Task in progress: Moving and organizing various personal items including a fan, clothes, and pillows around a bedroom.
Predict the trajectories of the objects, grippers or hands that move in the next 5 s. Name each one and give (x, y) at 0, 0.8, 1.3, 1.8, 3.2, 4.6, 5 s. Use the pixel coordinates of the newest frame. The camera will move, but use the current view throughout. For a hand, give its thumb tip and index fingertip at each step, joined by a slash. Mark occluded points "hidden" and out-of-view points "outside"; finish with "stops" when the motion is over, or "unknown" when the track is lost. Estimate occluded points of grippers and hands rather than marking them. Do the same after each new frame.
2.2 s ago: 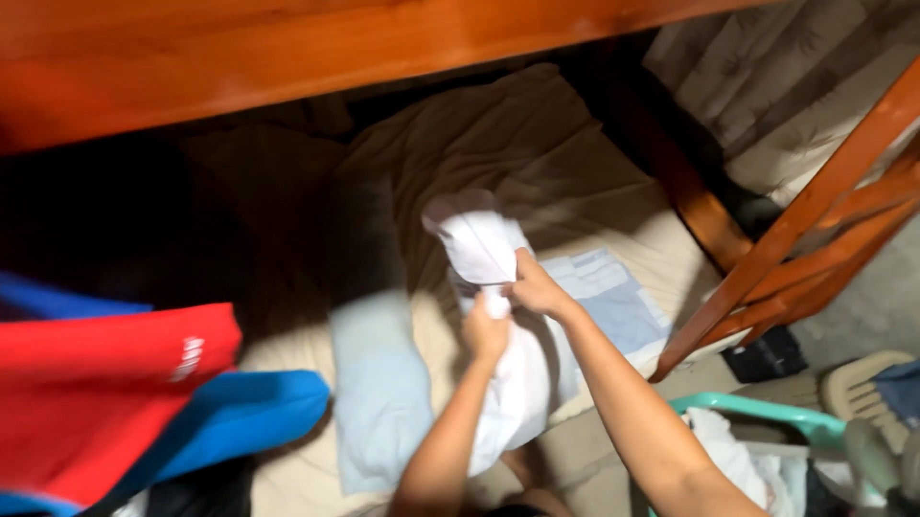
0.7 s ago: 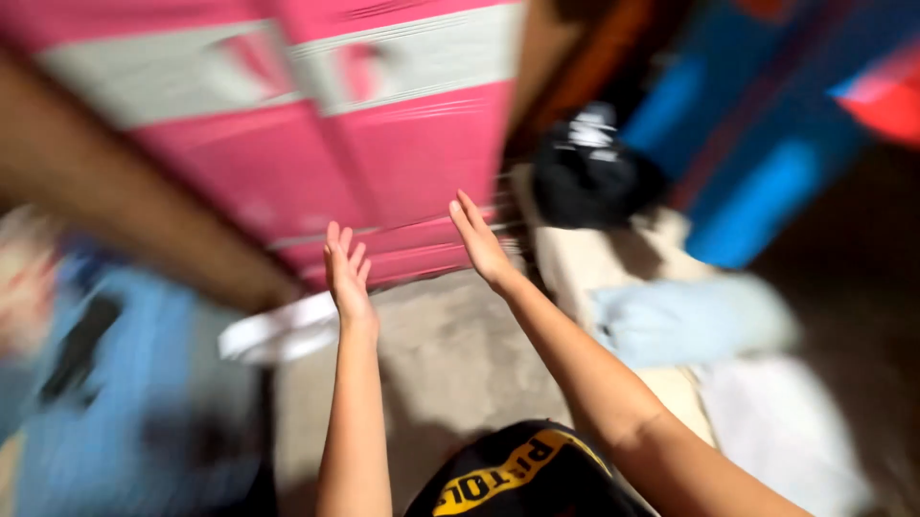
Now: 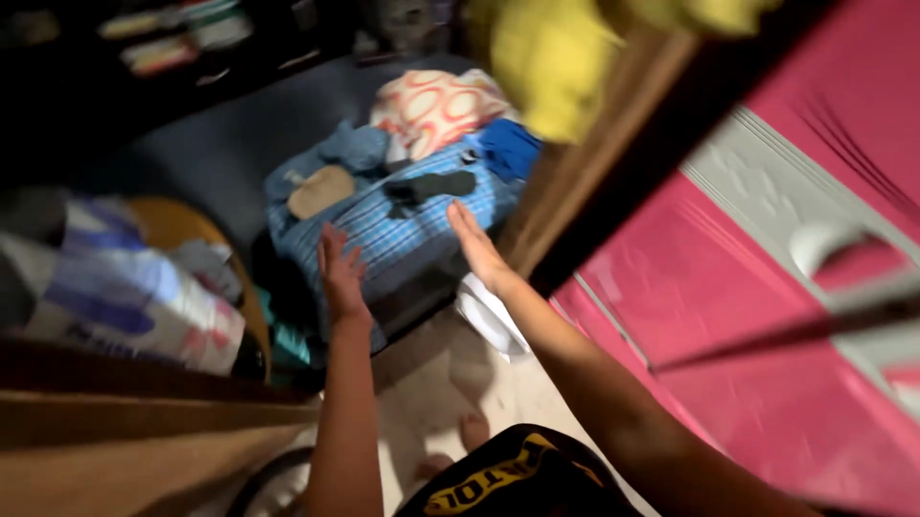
pillow with pink and orange ovals: (438, 111) (438, 111) (438, 111) (438, 111) (386, 17) (569, 360) outside
left hand: (328, 243)/(329, 228) (253, 133)/(266, 136) (333, 110)/(344, 117) (408, 121)/(415, 126) (371, 20)/(372, 10) (586, 282)/(591, 290) (741, 516)/(733, 505)
right hand: (455, 212)/(457, 203) (381, 129)/(391, 142) (413, 117)/(424, 132) (439, 130)/(447, 141) (477, 124)/(459, 130) (606, 469)/(608, 473) outside

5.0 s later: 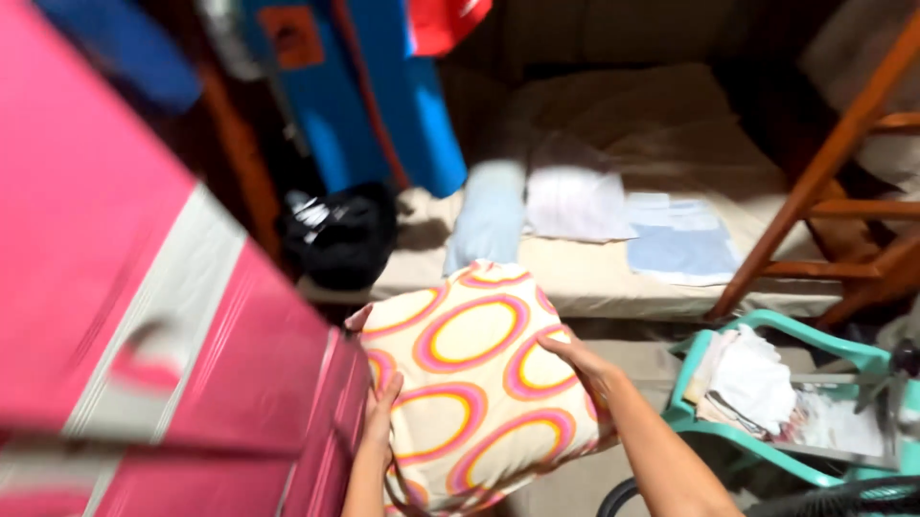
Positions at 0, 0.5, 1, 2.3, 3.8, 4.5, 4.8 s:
pillow with pink and orange ovals: (474, 381) (562, 212) (582, 133) hidden hidden hidden hidden
left hand: (393, 375)/(384, 368) (511, 195)/(492, 191) (549, 123)/(526, 131) outside outside outside outside
right hand: (534, 336)/(534, 327) (622, 200)/(631, 205) (629, 118)/(633, 130) (387, 507)/(339, 486) outside outside outside

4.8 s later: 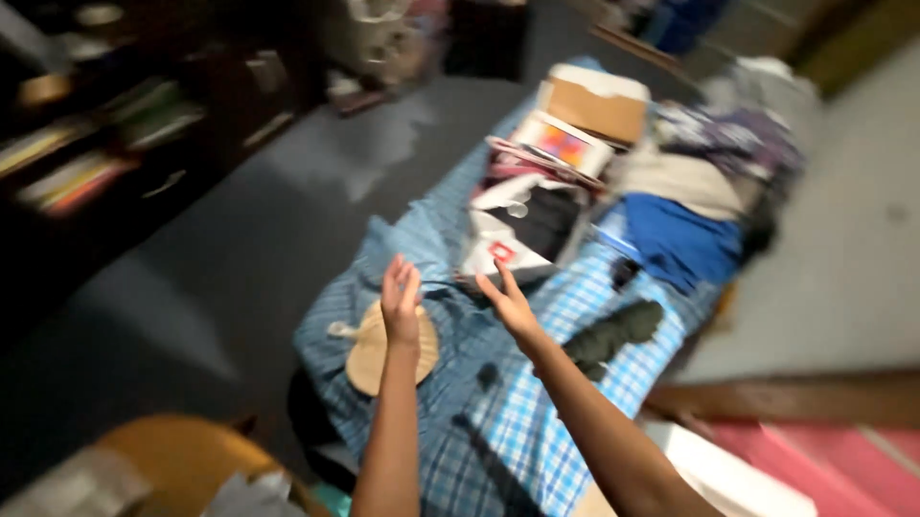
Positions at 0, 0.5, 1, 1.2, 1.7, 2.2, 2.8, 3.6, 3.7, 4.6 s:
white paper bag with black clothes: (525, 230) (525, 230) (525, 230) (525, 230) (524, 221) (512, 217) (556, 232) outside outside outside
white styrofoam block: (726, 471) (726, 471) (726, 471) (726, 471) (726, 471) (726, 471) (726, 471) (726, 471) (726, 471) outside
left hand: (412, 274)/(399, 259) (525, 223)/(522, 214) (539, 221)/(533, 209) (540, 230)/(530, 210) (496, 213)/(500, 207) (505, 211)/(509, 196) (630, 194)/(629, 195) outside outside outside/(824, 477)
right hand: (482, 278)/(496, 260) (565, 275)/(587, 270) (551, 255)/(569, 258) (562, 246)/(571, 247) (555, 224)/(578, 228) (523, 201)/(509, 212) (653, 212)/(619, 202) outside outside outside

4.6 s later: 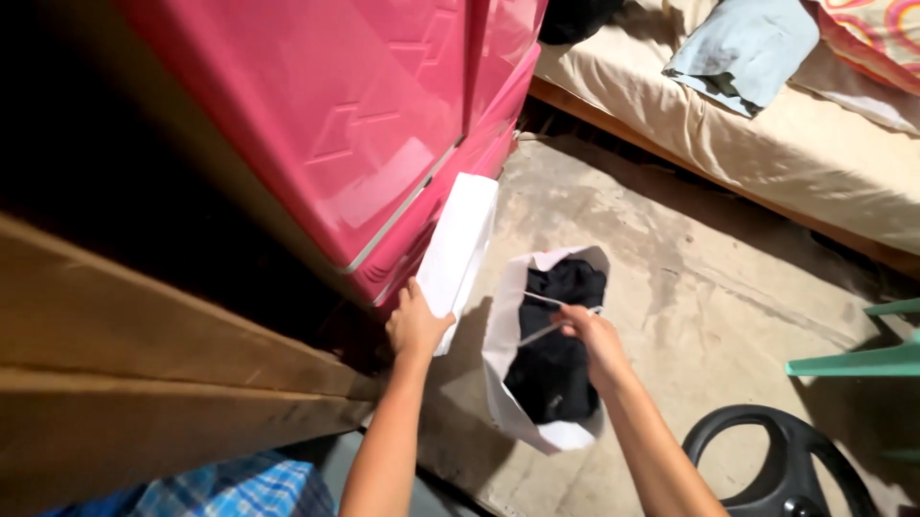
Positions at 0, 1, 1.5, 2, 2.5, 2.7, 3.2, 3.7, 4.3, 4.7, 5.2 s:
white paper bag with black clothes: (549, 348) (519, 291) (538, 311) (579, 350) (581, 359) (577, 362) (571, 361) (580, 360) (522, 312) (518, 307) (527, 333)
white styrofoam block: (457, 258) (456, 256) (482, 274) (491, 323) (491, 323) (491, 323) (491, 323) (491, 323) (491, 323) (491, 323) (456, 273)
left hand: (453, 318)/(408, 279) (449, 317)/(405, 288) (412, 374)/(365, 351) (547, 368)/(529, 325) (620, 382)/(622, 342) (634, 390)/(643, 365) (630, 391)/(632, 378) (653, 362)/(654, 365) (556, 324)/(539, 311) (533, 314)/(524, 312) (507, 291)/(491, 266)
right hand: (565, 310)/(555, 316) (508, 282)/(530, 280) (463, 310)/(487, 296) (572, 341)/(581, 335) (628, 385)/(629, 400) (632, 383)/(650, 413) (624, 396)/(658, 414) (620, 394)/(614, 392) (545, 337)/(543, 329) (551, 308)/(540, 276) (556, 324)/(549, 322)

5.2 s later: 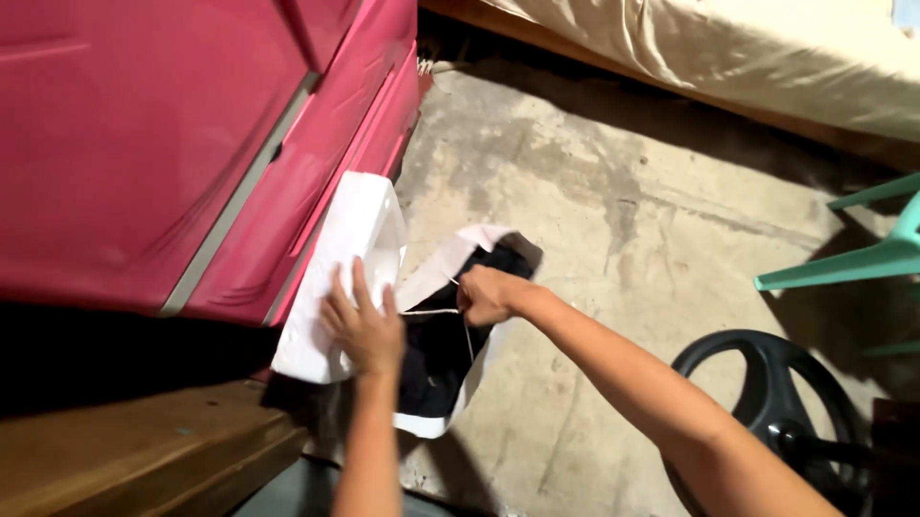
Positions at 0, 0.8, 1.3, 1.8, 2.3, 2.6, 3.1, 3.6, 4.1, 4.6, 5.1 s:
white paper bag with black clothes: (448, 327) (439, 293) (412, 284) (388, 268) (388, 268) (388, 268) (388, 268) (388, 268) hidden hidden hidden
white styrofoam block: (342, 273) (342, 265) (303, 276) (276, 295) (276, 295) (276, 295) (276, 295) hidden hidden hidden hidden
left hand: (399, 292)/(369, 264) (349, 317)/(316, 270) (326, 383)/(273, 342) outside outside outside outside unknown
right hand: (475, 318)/(467, 316) (417, 294)/(414, 307) (387, 310)/(421, 293) outside/(234, 464) outside outside outside outside unknown

